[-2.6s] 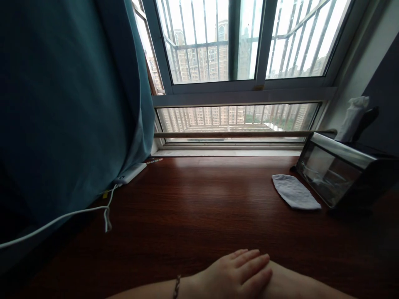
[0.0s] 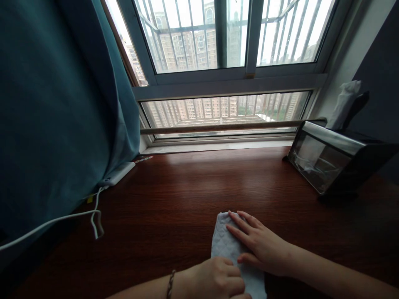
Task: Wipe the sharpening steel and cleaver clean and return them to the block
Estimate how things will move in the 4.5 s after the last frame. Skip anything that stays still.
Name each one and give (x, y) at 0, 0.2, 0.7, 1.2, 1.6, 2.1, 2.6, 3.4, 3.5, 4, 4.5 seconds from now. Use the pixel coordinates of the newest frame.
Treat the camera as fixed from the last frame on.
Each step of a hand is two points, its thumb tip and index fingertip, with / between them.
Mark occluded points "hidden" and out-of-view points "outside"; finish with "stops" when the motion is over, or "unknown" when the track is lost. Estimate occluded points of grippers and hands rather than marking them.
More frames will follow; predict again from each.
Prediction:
white cleaning cloth: (237, 256) (238, 256) (238, 261) (238, 260) (237, 261) (238, 256) (238, 254) (244, 231) (246, 230) (247, 231) (249, 239)
left hand: outside (247, 298)/(251, 280) (226, 221)/(228, 219) (223, 217)/(226, 211) (228, 221)/(231, 220) (230, 219)/(228, 210) (230, 217)/(228, 218) (246, 276)/(253, 267) (247, 273)/(254, 265) (243, 273)/(249, 273) outside/(255, 286)
right hand: (239, 263)/(228, 226) (239, 242)/(232, 217) (245, 218)/(242, 220) (246, 216)/(244, 217) (243, 224)/(239, 220) (244, 219)/(240, 215) (244, 220)/(243, 220) (251, 200)/(251, 203) (252, 199)/(253, 201) (251, 200)/(249, 201) (252, 200)/(249, 201)

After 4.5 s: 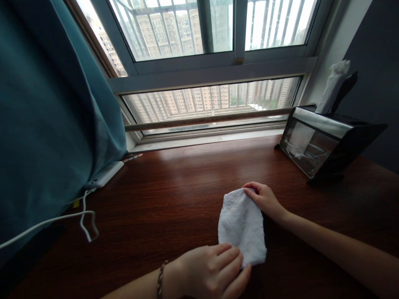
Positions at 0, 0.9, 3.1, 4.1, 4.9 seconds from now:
white cleaning cloth: (242, 228) (241, 231) (240, 238) stops
left hand: (241, 286)/(249, 271) outside/(267, 274) (260, 294)/(272, 265) unknown
right hand: (245, 190)/(242, 191) (237, 235)/(227, 201) (325, 146)/(364, 135) (321, 156)/(310, 152) (286, 170)/(278, 167)

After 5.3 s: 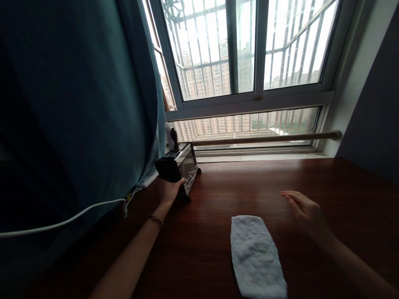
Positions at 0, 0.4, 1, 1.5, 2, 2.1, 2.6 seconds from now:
white cleaning cloth: (256, 254) (256, 254) (258, 255) (212, 196) (200, 188) stops
black and steel knife block with utensils: (179, 169) (171, 173) stops
left hand: (184, 178)/(174, 177) (174, 178)/(158, 175) (269, 259)/(251, 225) (221, 199)/(214, 186) (208, 185)/(206, 178) (213, 187)/(206, 179) (205, 192)/(200, 183)
right hand: (287, 198)/(282, 196) (273, 213)/(268, 211) (267, 223)/(260, 220) (265, 229)/(257, 229) (262, 232)/(255, 234) (262, 234)/(255, 235) (260, 238)/(254, 241)

